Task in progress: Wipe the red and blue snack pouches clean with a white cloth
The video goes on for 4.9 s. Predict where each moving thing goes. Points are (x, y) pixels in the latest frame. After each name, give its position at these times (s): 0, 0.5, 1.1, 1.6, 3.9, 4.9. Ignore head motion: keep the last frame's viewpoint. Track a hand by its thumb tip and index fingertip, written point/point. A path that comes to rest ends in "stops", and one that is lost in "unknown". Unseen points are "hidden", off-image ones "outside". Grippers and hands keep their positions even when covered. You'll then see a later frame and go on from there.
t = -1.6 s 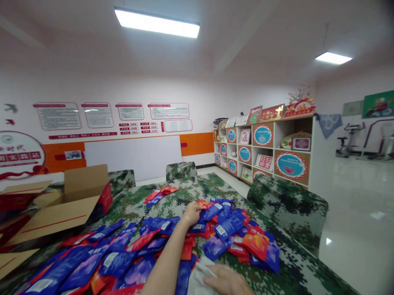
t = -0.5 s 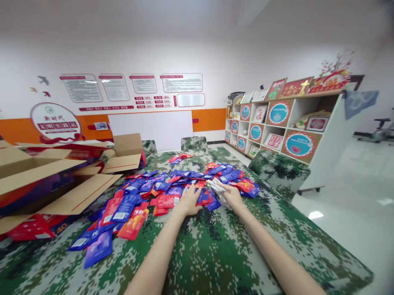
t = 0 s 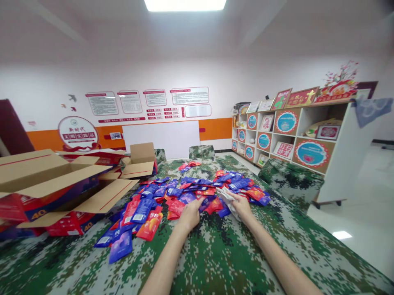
white cloth: (227, 197) (222, 200) (193, 229) (191, 213) (218, 202) (189, 221)
blue snack pouch: (202, 203) (199, 229) (202, 231) (197, 229) hidden (197, 225)
left hand: (196, 210)/(204, 199) (193, 232)/(199, 226) (200, 262)/(206, 237) (199, 259)/(204, 233) unknown
right hand: (233, 203)/(227, 192) (228, 207)/(222, 195) (206, 231)/(193, 222) (199, 218)/(190, 213) (228, 208)/(219, 199) (197, 227)/(189, 220)

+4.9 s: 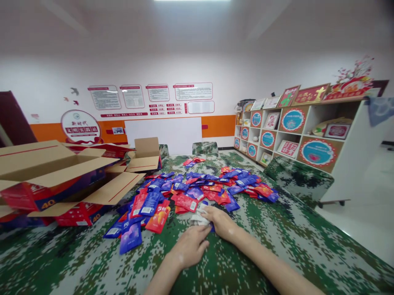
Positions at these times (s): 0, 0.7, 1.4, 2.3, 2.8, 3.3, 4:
white cloth: (200, 216) (201, 226) (214, 201) (237, 204) hidden hidden (235, 201)
blue snack pouch: (209, 220) (205, 216) (208, 218) (216, 183) (233, 165) (235, 171) hidden
left hand: (208, 245)/(214, 228) (209, 246)/(214, 229) (216, 242)/(211, 221) (212, 188)/(216, 181) (234, 166)/(234, 165) (233, 168)/(234, 170) (191, 200)/(193, 188)
right hand: (209, 222)/(200, 215) (214, 232)/(199, 219) (229, 208)/(215, 197) (247, 207)/(238, 204) unknown

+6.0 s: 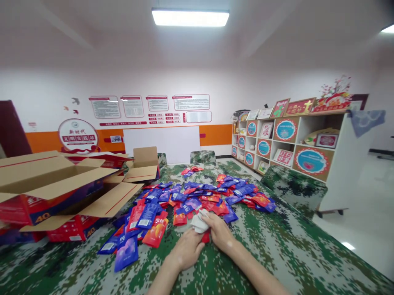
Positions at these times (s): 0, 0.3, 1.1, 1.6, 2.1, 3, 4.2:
white cloth: (199, 222) (197, 226) (196, 228) (194, 214) (218, 212) (220, 212) (195, 235)
red snack pouch: (204, 232) (204, 233) (203, 233) (201, 230) (204, 223) (200, 219) (202, 226)
left hand: (204, 245)/(210, 230) (203, 245)/(208, 232) (203, 244)/(206, 233) (203, 245)/(207, 228) (217, 242)/(207, 222) (197, 221)/(202, 215) (206, 257)/(210, 244)
right hand: (212, 226)/(200, 216) (207, 234)/(195, 223) (208, 231)/(194, 221) (200, 216)/(194, 210) (231, 215)/(218, 206) (233, 218)/(220, 208) (208, 242)/(194, 231)

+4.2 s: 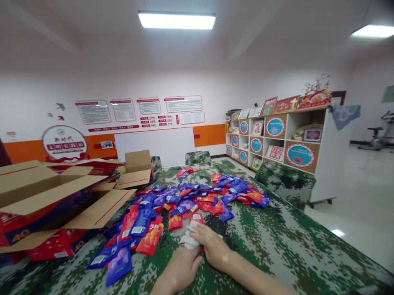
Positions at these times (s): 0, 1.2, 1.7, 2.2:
white cloth: (190, 238) (190, 236) (189, 216) (209, 217)
left hand: (202, 259)/(206, 245) (200, 258)/(204, 239) (200, 258)/(204, 239) (212, 242)/(202, 221)
right hand: (203, 244)/(189, 234) (205, 241)/(190, 231) (196, 215)/(188, 211) (224, 221)/(209, 212)

